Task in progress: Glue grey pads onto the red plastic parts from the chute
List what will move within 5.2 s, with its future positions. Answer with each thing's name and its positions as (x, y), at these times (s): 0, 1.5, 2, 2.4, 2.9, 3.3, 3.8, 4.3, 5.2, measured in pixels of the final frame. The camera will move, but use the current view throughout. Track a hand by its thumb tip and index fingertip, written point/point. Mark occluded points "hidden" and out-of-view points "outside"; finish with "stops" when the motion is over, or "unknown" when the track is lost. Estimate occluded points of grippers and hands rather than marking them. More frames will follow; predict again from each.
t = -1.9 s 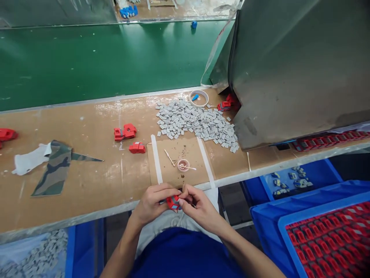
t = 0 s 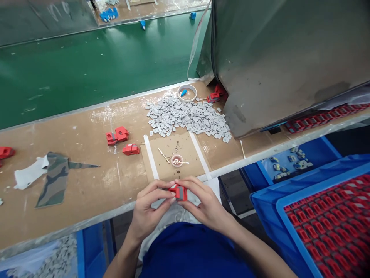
red plastic part: (179, 192) (290, 127) hidden hidden hidden hidden hidden hidden hidden
red plastic part: (131, 149) (131, 149) (141, 162) (149, 174) (150, 176) (161, 178) (163, 181) stops
wooden glue stick: (183, 162) (183, 162) (183, 162) (183, 162) (180, 162) (181, 157) (185, 158) (170, 176) (182, 159)
right hand: (178, 201)/(172, 183) (279, 126)/(287, 126) (255, 181)/(250, 172) (201, 175)/(199, 167) (182, 163)/(178, 163) (184, 155)/(183, 159) (193, 156)/(195, 158) (177, 176)/(177, 178) (187, 162)/(186, 156)

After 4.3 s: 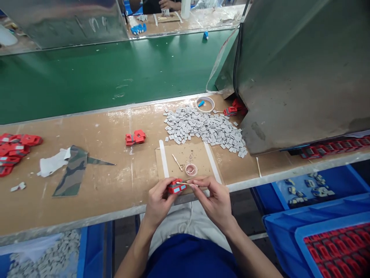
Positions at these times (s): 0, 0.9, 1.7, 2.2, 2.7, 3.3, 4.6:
red plastic part: (177, 187) (175, 187) (174, 189) (175, 193) (180, 201) (180, 202) (174, 195)
wooden glue stick: (186, 184) (197, 169) stops
small grey pad: hidden hidden hidden (214, 157) (182, 195) (182, 198) (178, 192)
left hand: (177, 190)/(178, 180) (176, 189)/(176, 181) (175, 192)/(176, 182) (174, 194)/(177, 182) (180, 201)/(182, 190) (181, 203)/(184, 195) (180, 204)/(180, 189)
right hand: (192, 185)/(193, 188) (202, 172)/(201, 166) (220, 153)/(217, 156) (215, 159)/(215, 162) (183, 193)/(185, 197) (185, 195)/(188, 205) (180, 197)/(182, 203)

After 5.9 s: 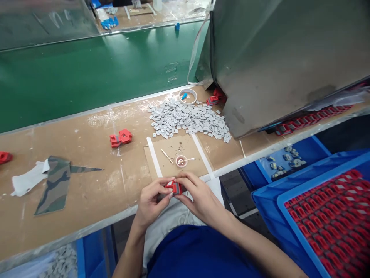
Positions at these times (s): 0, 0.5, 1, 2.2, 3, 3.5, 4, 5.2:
red plastic part: (175, 188) (286, 149) (281, 128) hidden hidden hidden hidden hidden
red plastic part: (114, 141) (114, 141) (117, 139) (162, 175) (160, 175) (169, 183) stops
wooden glue stick: (188, 160) (188, 160) (188, 160) (188, 160) (185, 157) (191, 166) (179, 175) (188, 162)
right hand: (176, 193)/(169, 183) (280, 150)/(280, 147) (276, 132)/(281, 126) (195, 166)/(192, 155) (188, 155)/(187, 157) (199, 161)/(196, 164) (185, 174)/(183, 176) (206, 140)/(202, 136)

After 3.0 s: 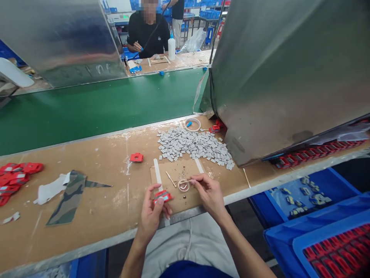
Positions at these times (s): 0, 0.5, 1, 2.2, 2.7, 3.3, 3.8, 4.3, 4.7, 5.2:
red plastic part: (163, 198) (171, 207) (172, 205) (171, 204) (169, 204) (170, 205) (173, 214) (174, 215) stops
wooden glue stick: (187, 181) (192, 191) (180, 200) (190, 187) stops
left hand: (162, 196)/(161, 187) (177, 208)/(174, 201) (179, 208)/(176, 201) (176, 209)/(173, 201) (174, 207)/(172, 201) (175, 209)/(174, 201) (178, 222)/(176, 202) (178, 223)/(176, 206) (179, 222)/(177, 207) (180, 222)/(178, 211)
right hand: (191, 180)/(190, 182) (200, 188)/(198, 190) (186, 199)/(184, 201) (209, 166)/(205, 162) (209, 166)/(206, 166) (207, 175)/(206, 177) (183, 208)/(181, 210) (179, 206)/(177, 211) (179, 207)/(179, 212) (179, 208)/(181, 219)

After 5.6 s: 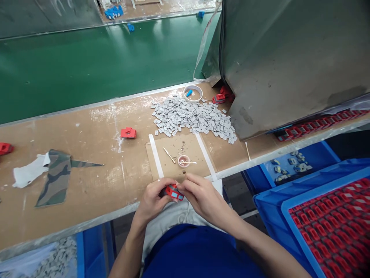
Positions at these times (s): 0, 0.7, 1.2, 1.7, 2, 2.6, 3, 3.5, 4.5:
red plastic part: (175, 192) (174, 192) (177, 195) (179, 198) (181, 197) (187, 194) (189, 198) (191, 193) (282, 134)
small grey pad: (177, 186) (177, 187) (181, 191) (181, 194) (181, 197) hidden hidden hidden hidden
left hand: (179, 194)/(178, 186) (178, 194)/(178, 186) (180, 196)/(183, 187) (178, 196)/(184, 191) (177, 201)/(177, 193) (181, 199)/(184, 197) (181, 200)/(185, 199) (185, 202)/(192, 194) unknown
right hand: (181, 187)/(182, 198) (181, 193)/(181, 200) (181, 192)/(183, 194) (179, 195)/(190, 199) (180, 207)/(178, 186) (185, 201)/(182, 187) (187, 200)/(178, 192) (188, 200)/(185, 185) (273, 133)/(278, 133)

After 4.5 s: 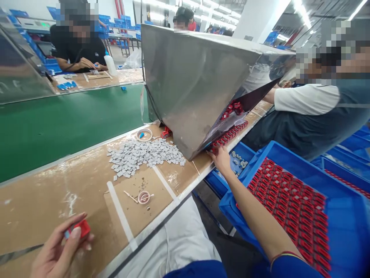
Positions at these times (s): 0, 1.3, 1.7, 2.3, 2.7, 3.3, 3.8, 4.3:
red plastic part: hidden (123, 229) (132, 228) (133, 230) (136, 227) stops
wooden glue stick: (149, 196) (149, 199) (145, 198) (151, 193) (149, 207) (144, 218) (152, 203) (151, 198)
right hand: (209, 151)/(213, 149) (152, 201)/(150, 198) (149, 197)/(144, 201) (153, 187)/(158, 190) (154, 200)/(160, 203) (145, 215)/(150, 219) (154, 202)/(155, 204) (165, 176)/(163, 171)

